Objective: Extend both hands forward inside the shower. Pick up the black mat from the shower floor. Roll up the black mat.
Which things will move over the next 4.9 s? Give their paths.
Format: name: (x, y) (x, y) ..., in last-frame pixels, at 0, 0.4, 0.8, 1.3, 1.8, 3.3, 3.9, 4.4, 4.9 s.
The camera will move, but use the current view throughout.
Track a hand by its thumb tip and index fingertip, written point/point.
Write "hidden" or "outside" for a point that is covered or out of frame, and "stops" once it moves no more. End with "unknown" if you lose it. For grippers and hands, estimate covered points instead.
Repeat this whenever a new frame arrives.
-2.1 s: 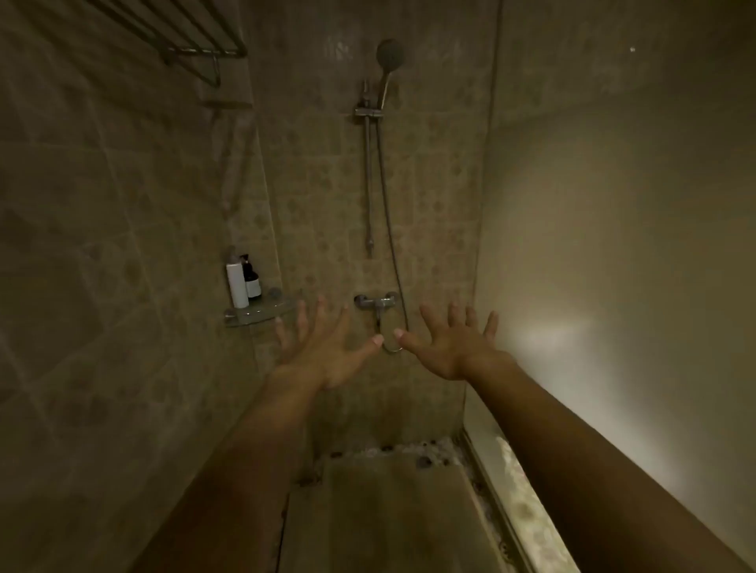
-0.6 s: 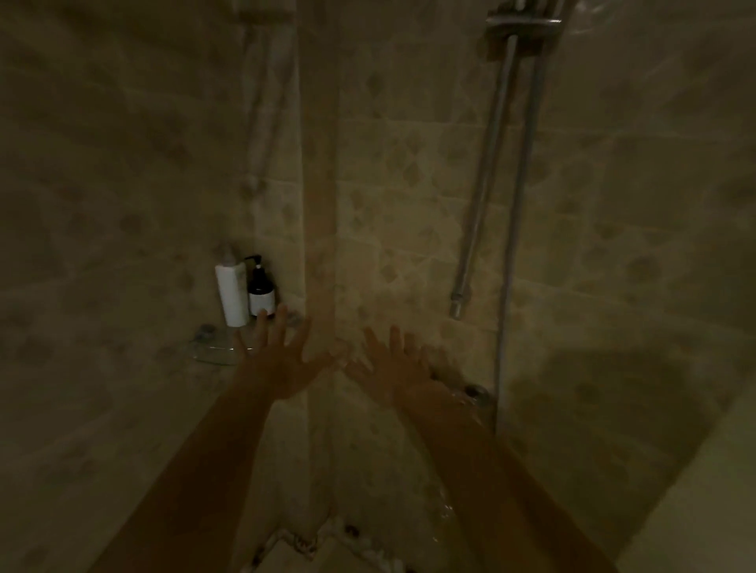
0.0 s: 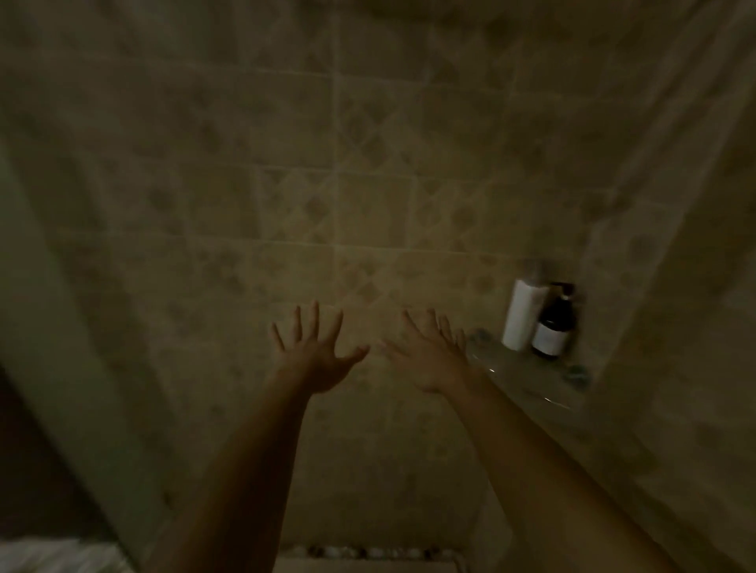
left hand: (369, 345)/(338, 307) (280, 386)/(224, 360) outside outside outside outside outside outside outside
right hand: (381, 340)/(404, 309) (294, 360)/(304, 323) (140, 550)/(141, 488) outside outside outside outside outside outside

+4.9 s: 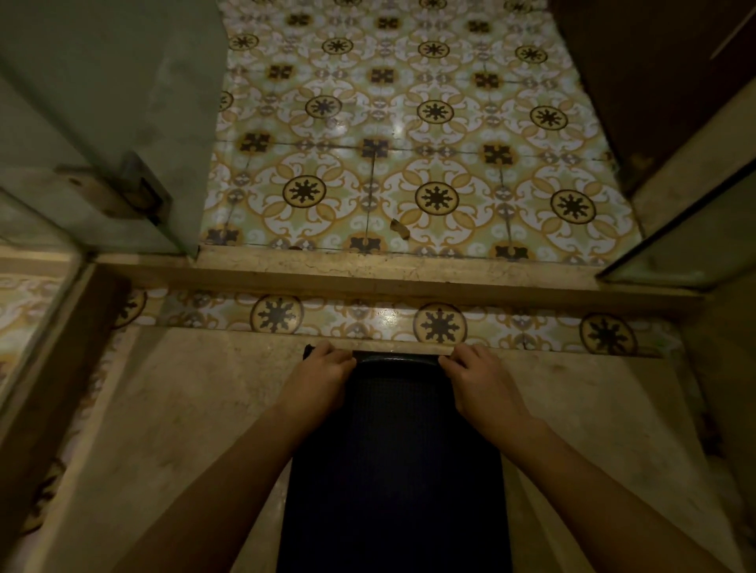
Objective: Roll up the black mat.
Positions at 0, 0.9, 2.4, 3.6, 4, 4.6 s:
black rubber mat: (397, 466) (396, 474) (395, 498) (395, 521) (395, 529) (396, 537)
left hand: (344, 382)/(354, 368) (345, 371)/(359, 362) (339, 397)/(348, 389) (338, 415)/(347, 402) (336, 423)/(346, 413) (333, 436)/(338, 432)
right hand: (454, 388)/(446, 366) (447, 385)/(444, 367) (457, 410)/(442, 390) (457, 432)/(451, 413) (455, 442)/(453, 420) (461, 451)/(454, 432)

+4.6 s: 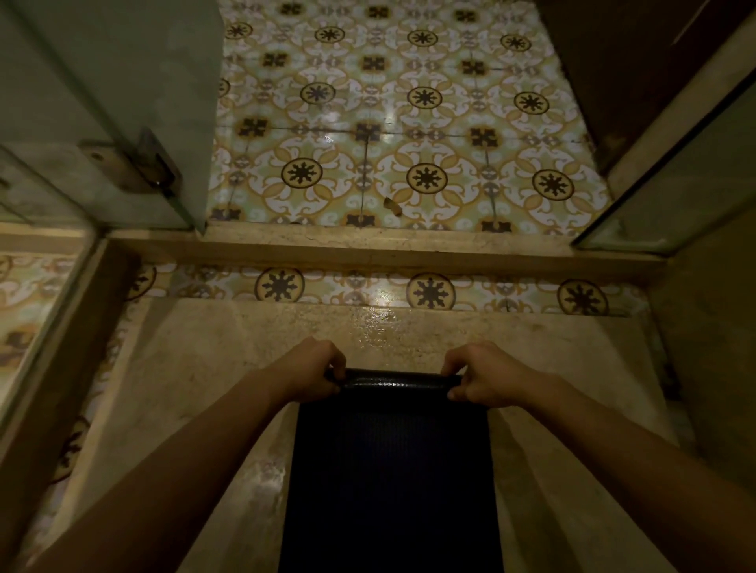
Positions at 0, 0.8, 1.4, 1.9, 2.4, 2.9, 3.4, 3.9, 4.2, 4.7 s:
black rubber mat: (393, 468) (394, 466) (395, 380) (395, 387) (395, 389) (395, 396) (395, 401) (396, 404) (396, 410) (397, 420)
left hand: (336, 385)/(341, 381) (339, 400)/(343, 378) (343, 324)/(346, 300) (343, 333)/(345, 318) (342, 331)/(341, 323) (343, 352)/(351, 334) (340, 363)/(346, 346) (336, 363)/(348, 355) (338, 375)/(348, 362) (332, 386)/(346, 380)
right hand: (450, 394)/(444, 379) (450, 414)/(445, 393) (444, 326)/(441, 305) (450, 332)/(442, 316) (439, 343)/(437, 318) (443, 365)/(431, 332) (455, 362)/(435, 345) (454, 368)/(438, 348) (456, 382)/(445, 365) (458, 393)/(447, 379)

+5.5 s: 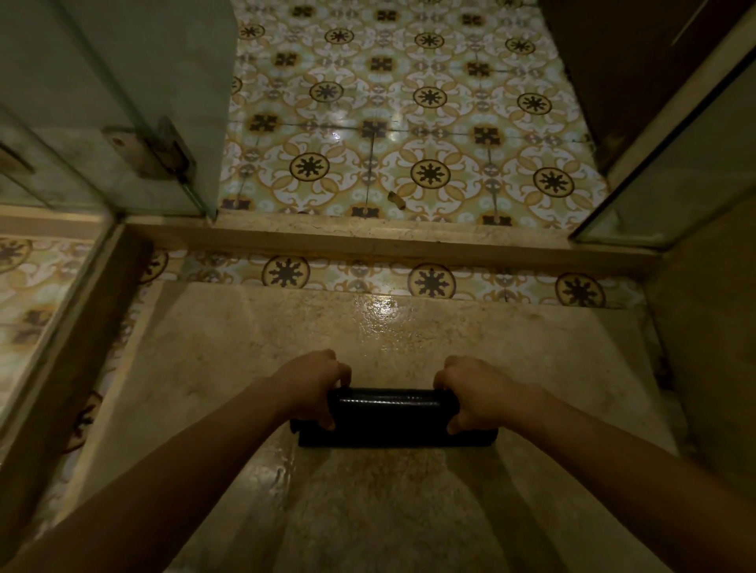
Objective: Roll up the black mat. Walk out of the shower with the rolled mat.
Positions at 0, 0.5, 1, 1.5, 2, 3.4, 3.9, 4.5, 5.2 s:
black rubber mat: (393, 416) (390, 441) (387, 400) (403, 311) hidden hidden outside outside outside
left hand: (330, 423)/(346, 383) (344, 453)/(346, 407) (338, 432)/(345, 384) (288, 325)/(319, 282) unknown
right hand: (447, 428)/(436, 389) (441, 455)/(433, 413) (453, 440)/(436, 387) (501, 366)/(476, 299) unknown

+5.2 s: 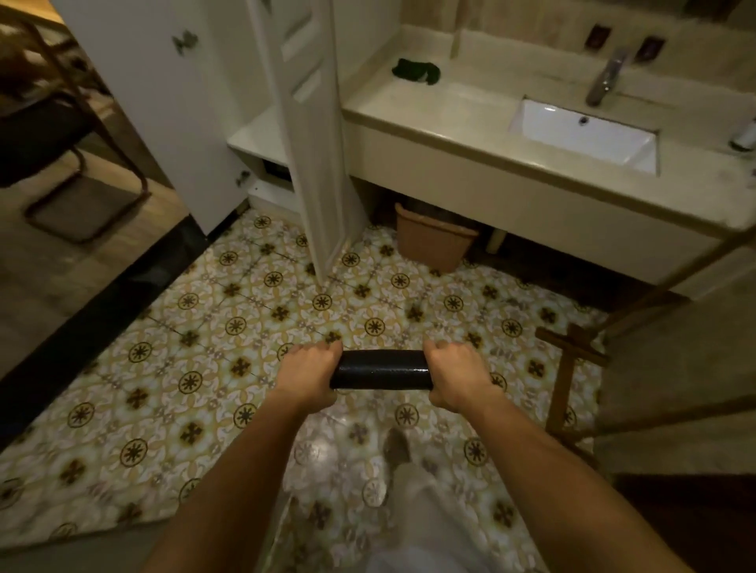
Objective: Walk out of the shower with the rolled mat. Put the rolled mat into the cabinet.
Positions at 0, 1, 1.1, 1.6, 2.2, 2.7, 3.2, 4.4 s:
black rubber mat: (382, 370) (194, 181) (185, 165) (188, 101) (228, 36) (258, 54) (296, 75) (299, 96)
left hand: (332, 390)/(339, 357) (157, 200)/(157, 181) (148, 180)/(147, 163) (157, 108)/(160, 100) (193, 24)/(201, 29) (231, 44)/(237, 55) (272, 63)/(275, 71) (284, 88)/(284, 99)
right hand: (432, 393)/(427, 356) (233, 186)/(226, 165) (222, 171)/(217, 152) (218, 112)/(224, 99) (247, 44)/(258, 50) (284, 49)/(289, 60) (322, 81)/(323, 87) (322, 95)/(329, 107)

